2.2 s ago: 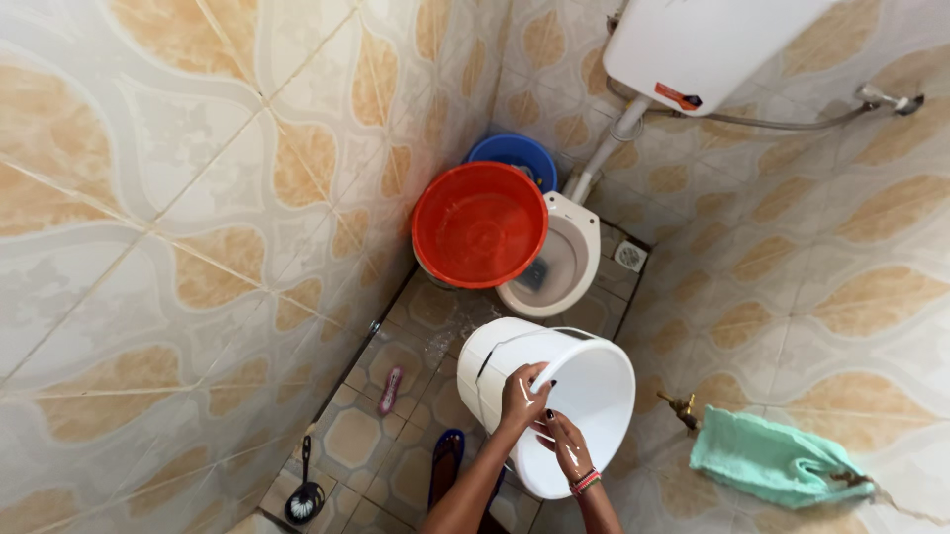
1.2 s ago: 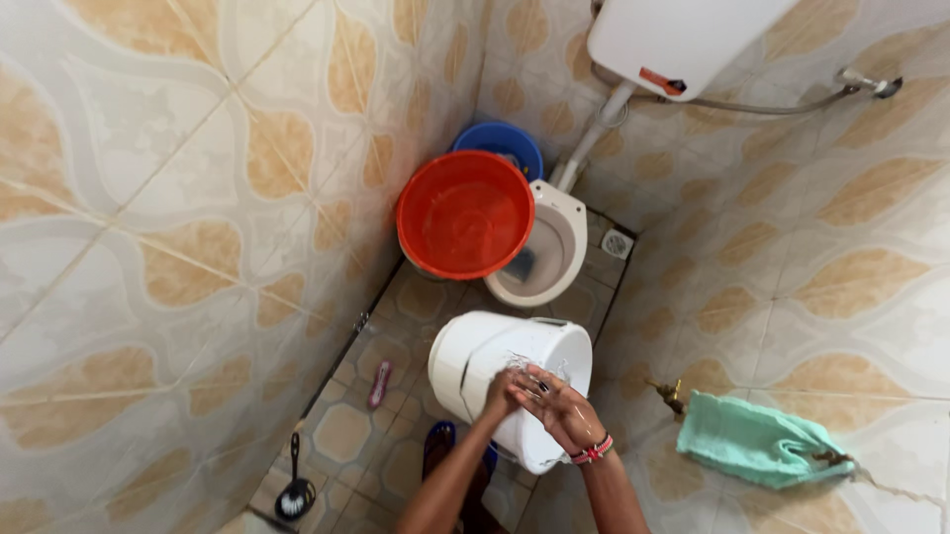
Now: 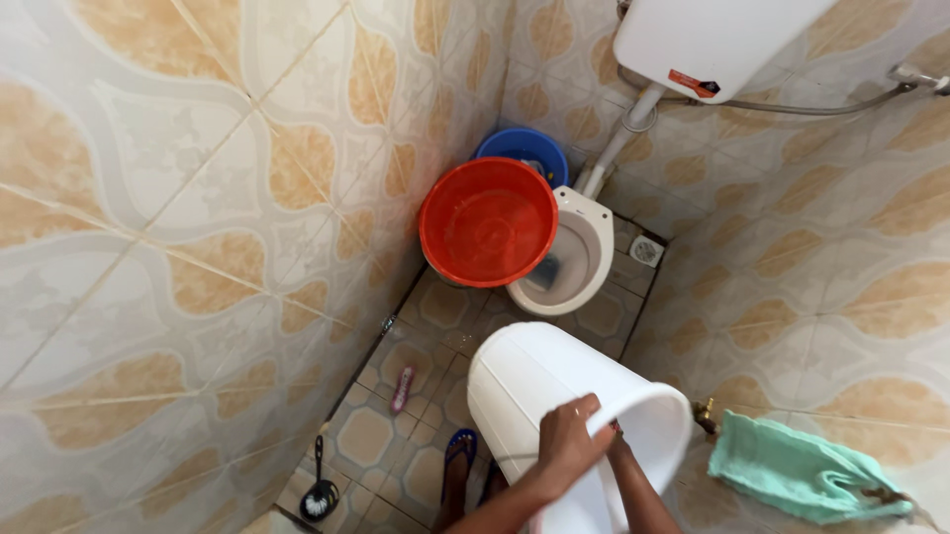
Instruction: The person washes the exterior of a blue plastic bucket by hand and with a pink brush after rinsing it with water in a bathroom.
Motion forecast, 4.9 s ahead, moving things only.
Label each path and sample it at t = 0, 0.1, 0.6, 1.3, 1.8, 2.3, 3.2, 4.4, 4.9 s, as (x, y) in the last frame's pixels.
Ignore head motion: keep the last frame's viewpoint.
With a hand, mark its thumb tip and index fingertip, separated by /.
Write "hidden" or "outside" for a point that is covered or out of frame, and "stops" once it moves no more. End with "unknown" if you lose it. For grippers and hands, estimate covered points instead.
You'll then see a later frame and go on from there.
white plastic bucket: (572, 415) (603, 412) (503, 386) (548, 388) (545, 405) (548, 405) (536, 383) (552, 396) (544, 377)
left hand: (606, 430)/(596, 419) (618, 446)/(608, 433) (538, 379)/(526, 375) (566, 392)/(560, 388) (443, 347)/(448, 351) (458, 375)/(457, 377) (562, 419)/(549, 402) (502, 414)/(495, 403) (498, 391)/(487, 388)
right hand: (576, 404)/(568, 398) (558, 400)/(545, 394) (542, 404)/(527, 380) (555, 422)/(570, 409) (614, 440)/(610, 438) (632, 439)/(621, 433) (577, 406)/(582, 401) (592, 442)/(598, 443) (571, 418)/(592, 433)

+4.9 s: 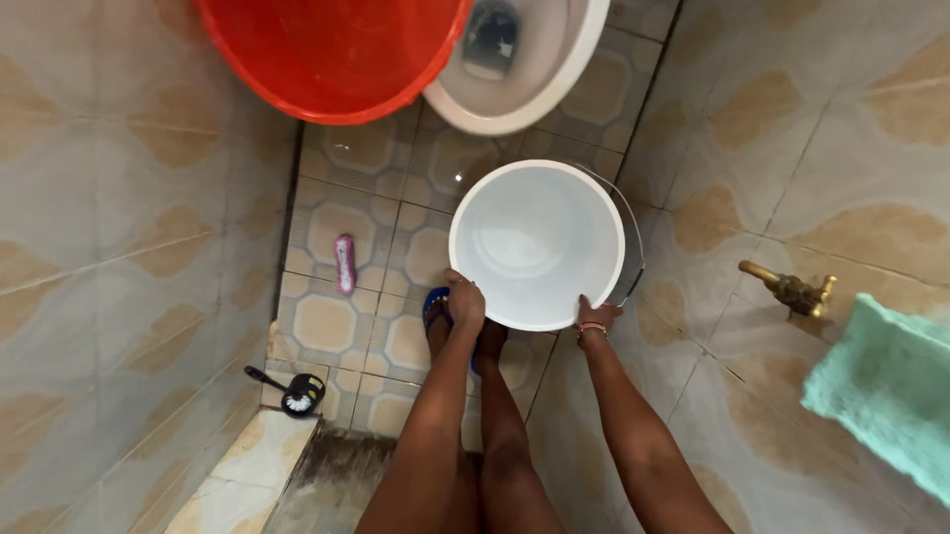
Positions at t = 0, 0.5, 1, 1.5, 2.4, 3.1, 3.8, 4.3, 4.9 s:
white plastic bucket: (536, 246) (542, 211) (537, 221) (488, 299) outside outside outside outside outside
red plastic basin: (334, 44) (334, 44) (334, 44) (334, 44) hidden outside (382, 90) (501, 34) (501, 34)
blue plastic bucket with wire handle: (498, 231) (498, 231) (498, 231) (498, 231) (498, 231) (498, 231) (498, 231) (498, 231) (501, 181)
left hand: (472, 285)/(455, 281) (469, 254)/(454, 250) (473, 266)/(460, 260) (434, 351)/(416, 332) (223, 161)/(204, 135) (241, 122)/(246, 111) (383, 66)/(366, 28) (444, 197)/(440, 190) (465, 253)/(464, 228)
right hand: (580, 297)/(612, 306) (567, 275)/(575, 273) (575, 296)/(586, 297) (607, 376)/(627, 366) (428, 51)/(452, 16) (435, 95)/(467, 75) (562, 155)/(572, 147) (520, 215)/(528, 200) (474, 271)/(485, 243)

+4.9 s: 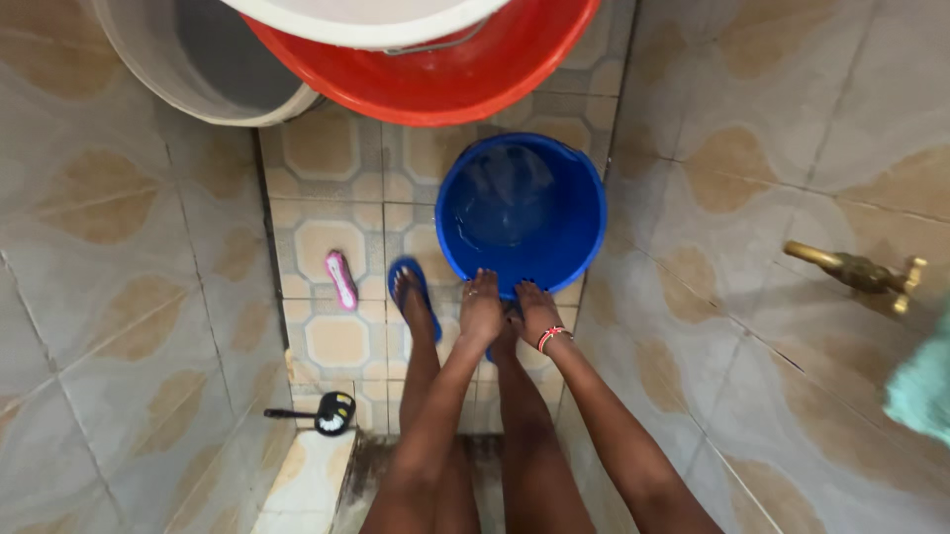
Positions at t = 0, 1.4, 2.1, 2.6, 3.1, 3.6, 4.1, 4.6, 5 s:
blue plastic bucket with wire handle: (521, 214) (515, 216) (499, 246) (496, 257) (505, 275) (507, 318) (490, 327) (480, 285) (492, 289)
left hand: (499, 302)/(491, 274) (505, 303)/(504, 300) (508, 284)/(501, 278) (501, 266)/(494, 258) (503, 266)/(497, 258) (506, 268)/(497, 257) (494, 322)/(490, 312) (474, 373)/(476, 373) (473, 369)/(473, 360)
right hand: (515, 319)/(518, 284) (530, 303)/(523, 297) (522, 275)/(519, 275) (517, 252)/(509, 252) (517, 254)/(520, 250) (543, 264)/(538, 257) (514, 314)/(516, 309) (486, 391)/(475, 369) (487, 376)/(474, 360)

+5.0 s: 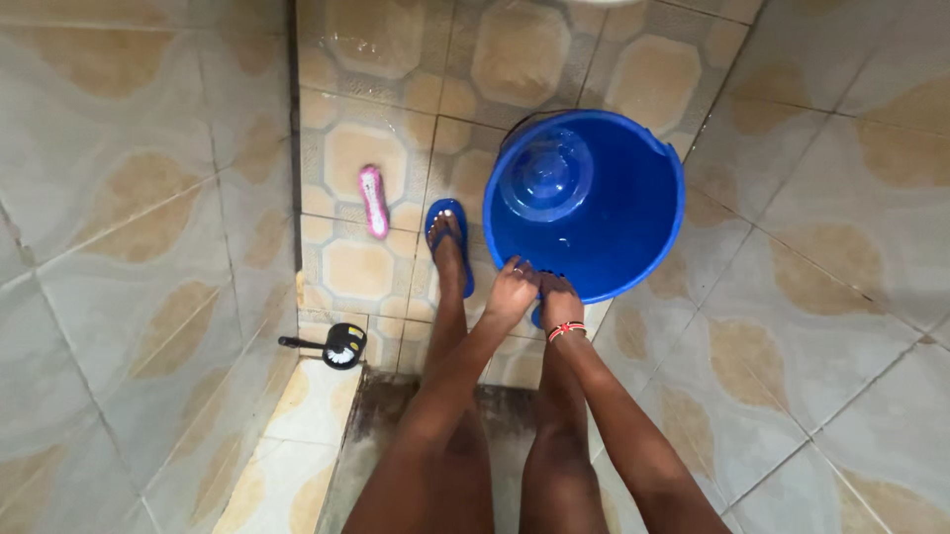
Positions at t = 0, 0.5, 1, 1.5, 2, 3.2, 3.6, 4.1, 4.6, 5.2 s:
blue plastic bucket with wire handle: (582, 205) (540, 326) stops
pink scrub brush: (374, 202) (374, 202) (374, 202) (386, 157) (332, 391) hidden hidden hidden hidden hidden
left hand: (531, 286)/(532, 278) (482, 259)/(483, 223) (419, 194)/(388, 174) (419, 175)/(396, 171) (467, 336)/(423, 308) unknown
right hand: (545, 294)/(537, 275) (509, 268)/(493, 227) (444, 200)/(425, 163) (441, 204)/(422, 172) (455, 311)/(467, 253) unknown

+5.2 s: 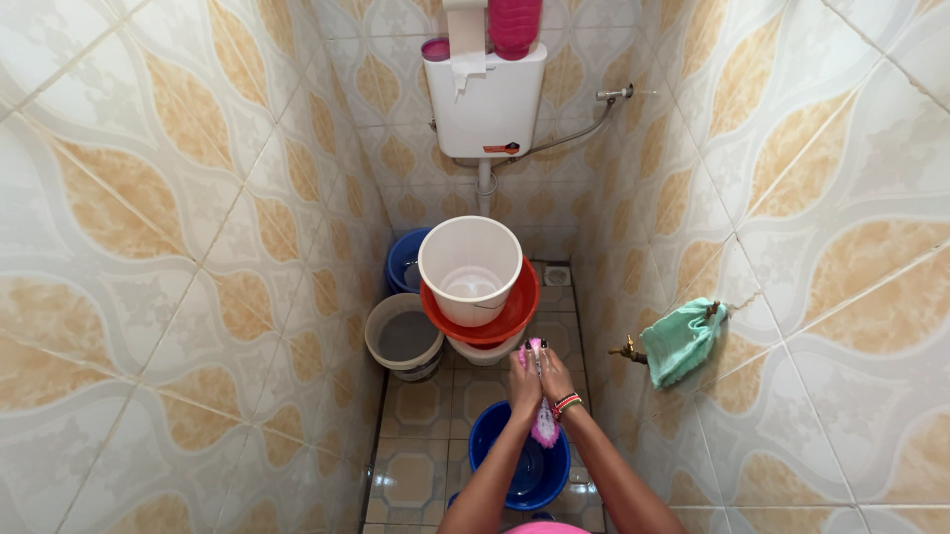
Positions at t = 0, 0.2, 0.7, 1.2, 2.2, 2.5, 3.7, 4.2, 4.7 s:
blue plastic bucket with wire handle: (521, 457) (521, 457) (521, 457) (521, 457) (521, 457) (521, 457) (540, 398) stops
pink scrub brush: (540, 393) (546, 398) (527, 398) (519, 391) (528, 436) (539, 452) (546, 451) (531, 444) (535, 448)
left hand: (528, 350)/(528, 353) (528, 358)/(532, 358) (502, 356)/(512, 357) (504, 363)/(501, 357) (517, 413)/(516, 404) (513, 443)/(521, 440) (506, 434)/(504, 436) (508, 431)/(508, 436) (513, 423)/(506, 416)
right hand: (541, 344)/(532, 344) (532, 348)/(531, 350) (521, 372)/(524, 359) (519, 386)/(523, 366) (539, 428)/(524, 424) (535, 478)/(540, 455) (532, 438)/(538, 431) (524, 437)/(525, 431) (522, 427)/(520, 427)

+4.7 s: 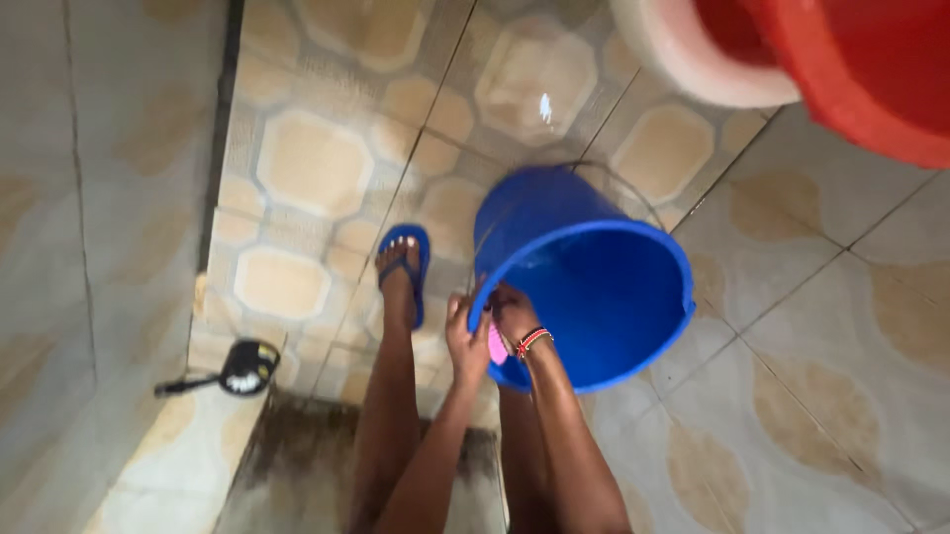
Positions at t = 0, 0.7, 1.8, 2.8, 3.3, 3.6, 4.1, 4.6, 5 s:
pink scrub brush: (497, 335) (536, 300) (551, 311) (538, 300) (531, 337) (528, 358) (552, 326) (579, 292) (559, 292)
left hand: (489, 309)/(482, 286) (479, 315)/(469, 304) (491, 319)/(485, 303) (477, 308)/(472, 291) (485, 308)/(480, 284) (492, 308)/(486, 285) (493, 296)/(491, 273) (482, 322)/(476, 333) (472, 313)/(467, 327)
right hand: (493, 291)/(487, 276) (532, 341)/(534, 339) (536, 322)/(543, 320) (526, 306)/(522, 284) (498, 279)/(494, 287) (512, 309)/(514, 312) (506, 286)/(501, 289) (568, 286)/(578, 270) (553, 311)/(561, 306)

